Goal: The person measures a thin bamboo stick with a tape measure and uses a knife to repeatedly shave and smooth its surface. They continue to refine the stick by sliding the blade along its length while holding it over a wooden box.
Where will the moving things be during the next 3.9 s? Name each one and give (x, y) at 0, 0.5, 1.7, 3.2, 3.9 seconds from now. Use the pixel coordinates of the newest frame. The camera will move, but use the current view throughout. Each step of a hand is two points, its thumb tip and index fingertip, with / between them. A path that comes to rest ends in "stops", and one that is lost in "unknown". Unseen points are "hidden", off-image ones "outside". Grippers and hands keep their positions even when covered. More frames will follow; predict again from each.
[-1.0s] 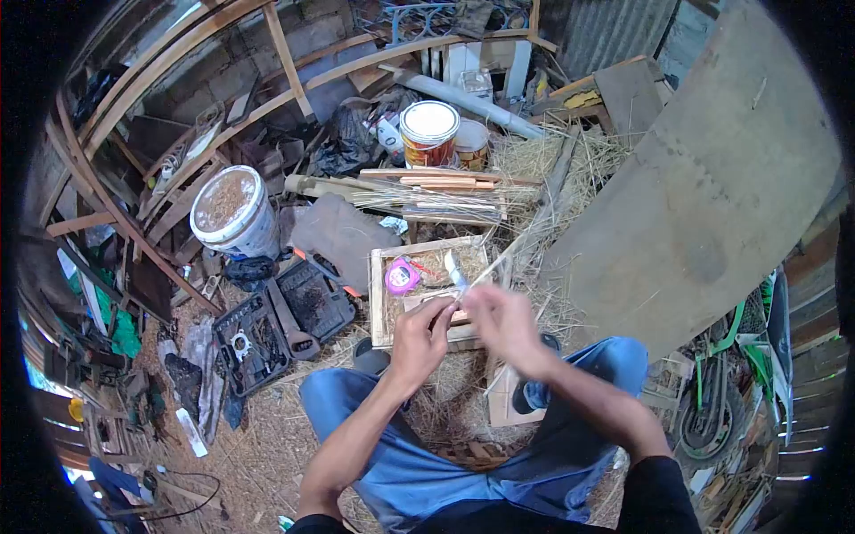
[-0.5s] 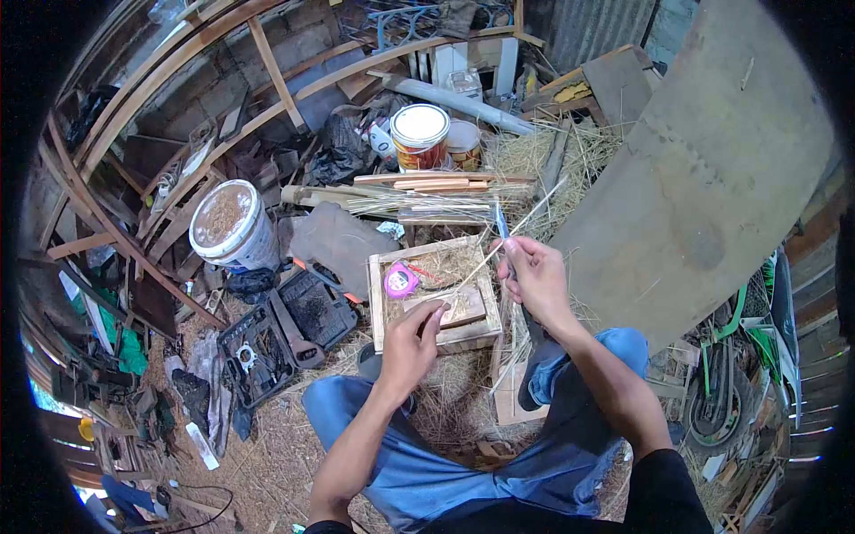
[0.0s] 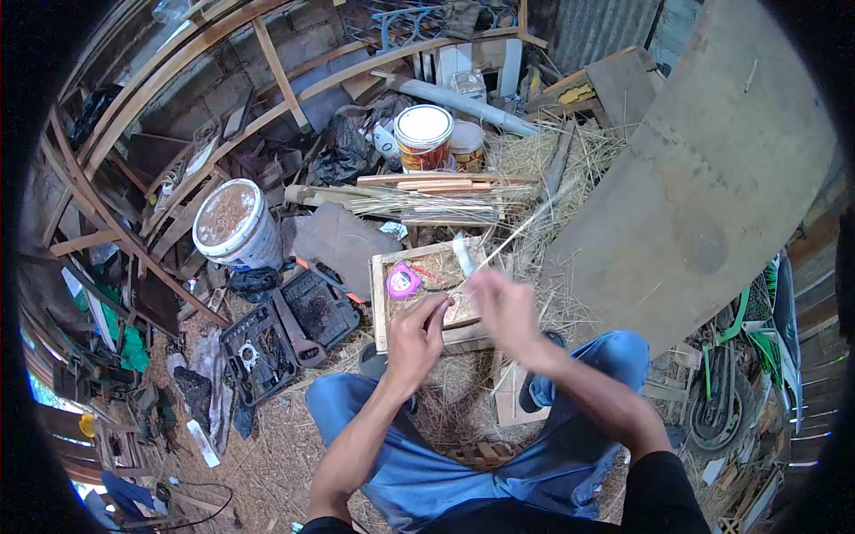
thin bamboo stick: (505, 244) (511, 241) (506, 246) hidden (462, 227)
knife with blue handle: (466, 263) (456, 274) (445, 285) (474, 274) hidden
left hand: (444, 303)/(447, 294) (442, 301)/(444, 292) (440, 301)/(442, 291) (415, 276)/(412, 262) (440, 282)/(442, 278)
right hand: (480, 277)/(476, 282) (472, 282)/(470, 287) (464, 297)/(459, 296) (472, 284)/(475, 275) (482, 269)/(475, 265)

